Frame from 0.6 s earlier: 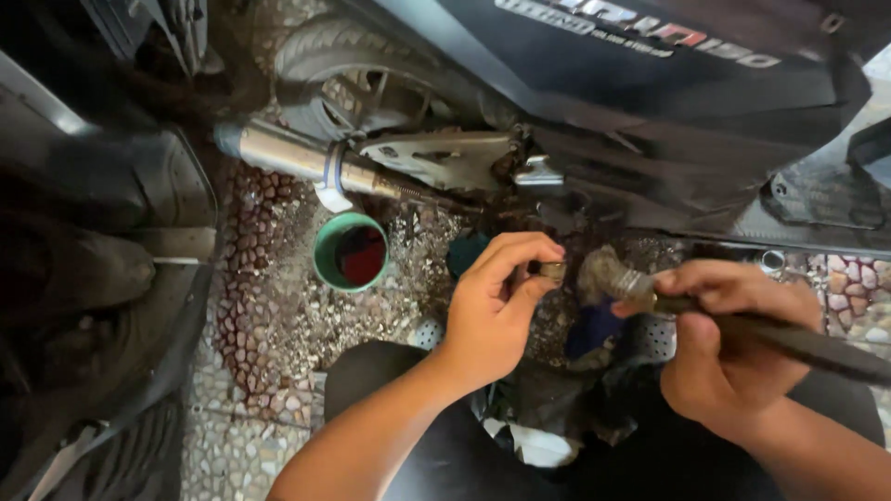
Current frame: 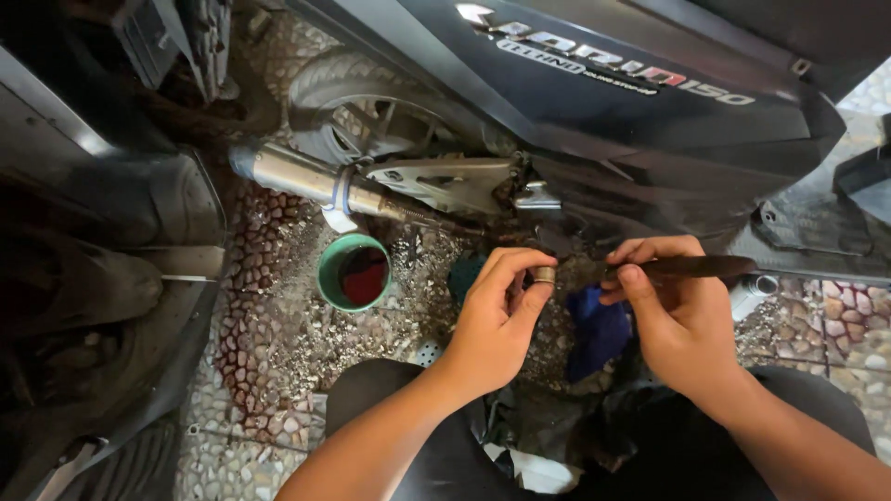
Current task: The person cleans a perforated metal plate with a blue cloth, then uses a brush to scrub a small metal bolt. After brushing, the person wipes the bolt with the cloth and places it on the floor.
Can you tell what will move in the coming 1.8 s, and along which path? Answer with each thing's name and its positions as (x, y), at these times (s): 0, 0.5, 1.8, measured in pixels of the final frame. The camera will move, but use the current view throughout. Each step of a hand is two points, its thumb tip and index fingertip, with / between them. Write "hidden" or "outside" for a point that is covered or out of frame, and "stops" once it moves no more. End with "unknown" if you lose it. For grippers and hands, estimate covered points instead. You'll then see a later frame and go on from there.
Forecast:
dark-handled brush: (671, 269) (675, 269) (703, 265)
right hand: (626, 273)/(636, 256) (631, 272)/(639, 254) (662, 260)/(680, 242)

